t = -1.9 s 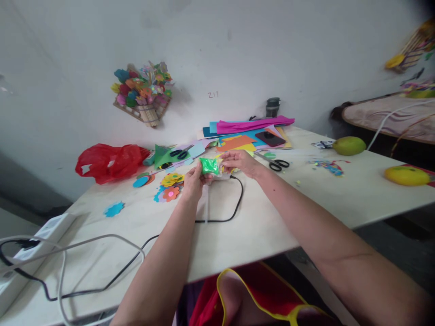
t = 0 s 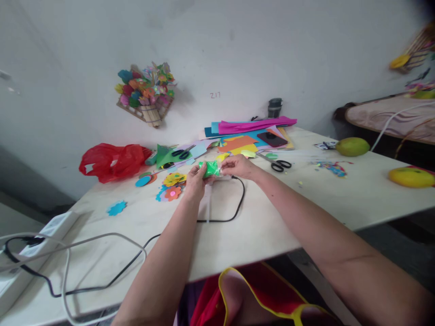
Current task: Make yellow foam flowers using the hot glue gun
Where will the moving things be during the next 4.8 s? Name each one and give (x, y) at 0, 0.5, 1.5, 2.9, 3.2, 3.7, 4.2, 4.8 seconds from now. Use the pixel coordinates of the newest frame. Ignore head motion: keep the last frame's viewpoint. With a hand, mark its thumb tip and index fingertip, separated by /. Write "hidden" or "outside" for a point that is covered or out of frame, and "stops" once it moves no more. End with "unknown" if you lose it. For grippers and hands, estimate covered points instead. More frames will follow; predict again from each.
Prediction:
small clear bag of green pieces: (211, 168) (212, 168) (214, 168) (215, 165) (215, 164) (214, 164) (230, 154) (249, 166)
left hand: (207, 163)/(205, 167) (208, 162)/(205, 167) (208, 162)/(205, 168) (211, 164)/(207, 166) (212, 164)/(208, 165) (210, 164)/(207, 165) (215, 163)/(212, 161) (210, 162)/(208, 162)
right hand: (221, 173)/(220, 171) (221, 173)/(221, 172) (226, 170)/(224, 169) (233, 160)/(231, 158) (230, 157)/(232, 159) (227, 159)/(228, 163) (237, 150)/(242, 155) (248, 153)/(249, 159)

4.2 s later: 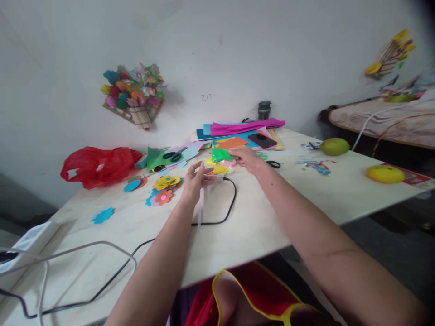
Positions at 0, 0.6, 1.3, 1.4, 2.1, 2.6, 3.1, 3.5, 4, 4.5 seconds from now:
small clear bag of green pieces: (221, 156) (240, 167) hidden hidden hidden hidden hidden hidden hidden hidden
left hand: (205, 165)/(203, 163) (201, 165)/(199, 164) (198, 165)/(196, 165) (198, 165)/(196, 165) (194, 167)/(191, 166) (190, 167)/(189, 168) (192, 168)/(191, 169) (192, 171)/(191, 174) stops
right hand: (227, 152)/(233, 157) (239, 155)/(241, 160) (227, 165)/(227, 167) (229, 164)/(227, 166) (227, 161)/(225, 166) (223, 162)/(227, 168) (224, 160)/(229, 166) (228, 161)/(225, 164) stops

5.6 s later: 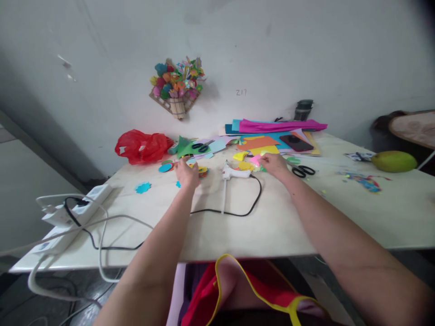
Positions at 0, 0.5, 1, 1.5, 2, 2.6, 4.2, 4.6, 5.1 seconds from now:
small clear bag of pale yellow pieces: hidden hidden (197, 165) (196, 167) (203, 186) stops
orange foam flower with pink center: (192, 181) (192, 181) (192, 181) (192, 181) (193, 174) (194, 166) stops
left hand: (195, 162)/(190, 158) (204, 172)/(191, 163) (193, 164)/(189, 166) (195, 178)/(185, 161) (192, 178)/(191, 162) (196, 167)/(194, 160) (197, 163)/(194, 162) (186, 184)/(190, 164) (189, 179)/(193, 161)

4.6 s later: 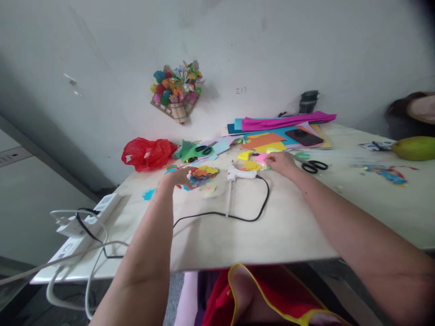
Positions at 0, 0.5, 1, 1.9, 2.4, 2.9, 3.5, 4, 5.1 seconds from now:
left hand: (192, 188)/(195, 167) (195, 183)/(198, 165) (212, 179)/(211, 169) (238, 165)/(236, 162) (237, 168)/(235, 166) (234, 169)/(233, 167) stops
right hand: (266, 160)/(265, 162) (266, 160)/(265, 162) (267, 160)/(265, 162) (268, 154)/(269, 161) (261, 155)/(264, 166) (260, 158)/(258, 162) (259, 159)/(259, 162) (257, 160)/(259, 161) (261, 154)/(263, 162)

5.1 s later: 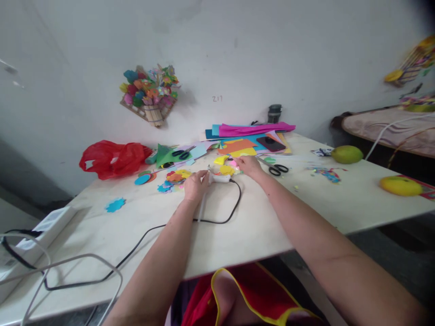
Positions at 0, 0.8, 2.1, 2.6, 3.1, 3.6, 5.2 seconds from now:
left hand: (208, 174)/(207, 173) (205, 174)/(205, 173) (206, 174)/(206, 173) (206, 175)/(206, 174) (207, 173)/(207, 172) (217, 176)/(217, 172) (216, 178)/(214, 185)
right hand: (234, 159)/(236, 167) (233, 170)/(239, 175) (240, 176)/(237, 174) (236, 174)/(234, 175) (237, 168)/(232, 167) (224, 171)/(219, 170) (226, 173)/(224, 168)

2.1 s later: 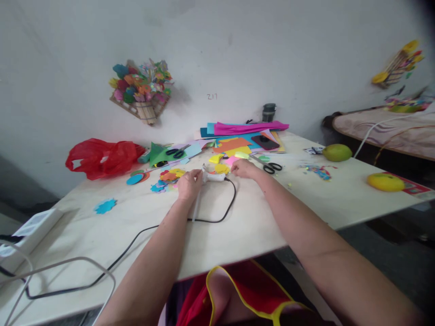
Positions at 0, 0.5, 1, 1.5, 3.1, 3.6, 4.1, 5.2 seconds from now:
plain yellow foam flower: (222, 168) (222, 168) (222, 168) (222, 168) (222, 168) (222, 168) (222, 168) (204, 166)
left hand: (201, 173)/(201, 172) (201, 174)/(201, 173) (202, 172)/(201, 171) (212, 174)/(212, 171) (210, 177)/(209, 183) (211, 173)/(210, 182) (216, 177)/(210, 187) (200, 166)/(201, 172)
right hand: (235, 174)/(232, 173) (231, 173)/(229, 174) (231, 167)/(227, 166) (219, 170)/(214, 169) (221, 172)/(219, 167) (221, 164)/(222, 167) (220, 166)/(223, 166) (213, 165)/(206, 157)

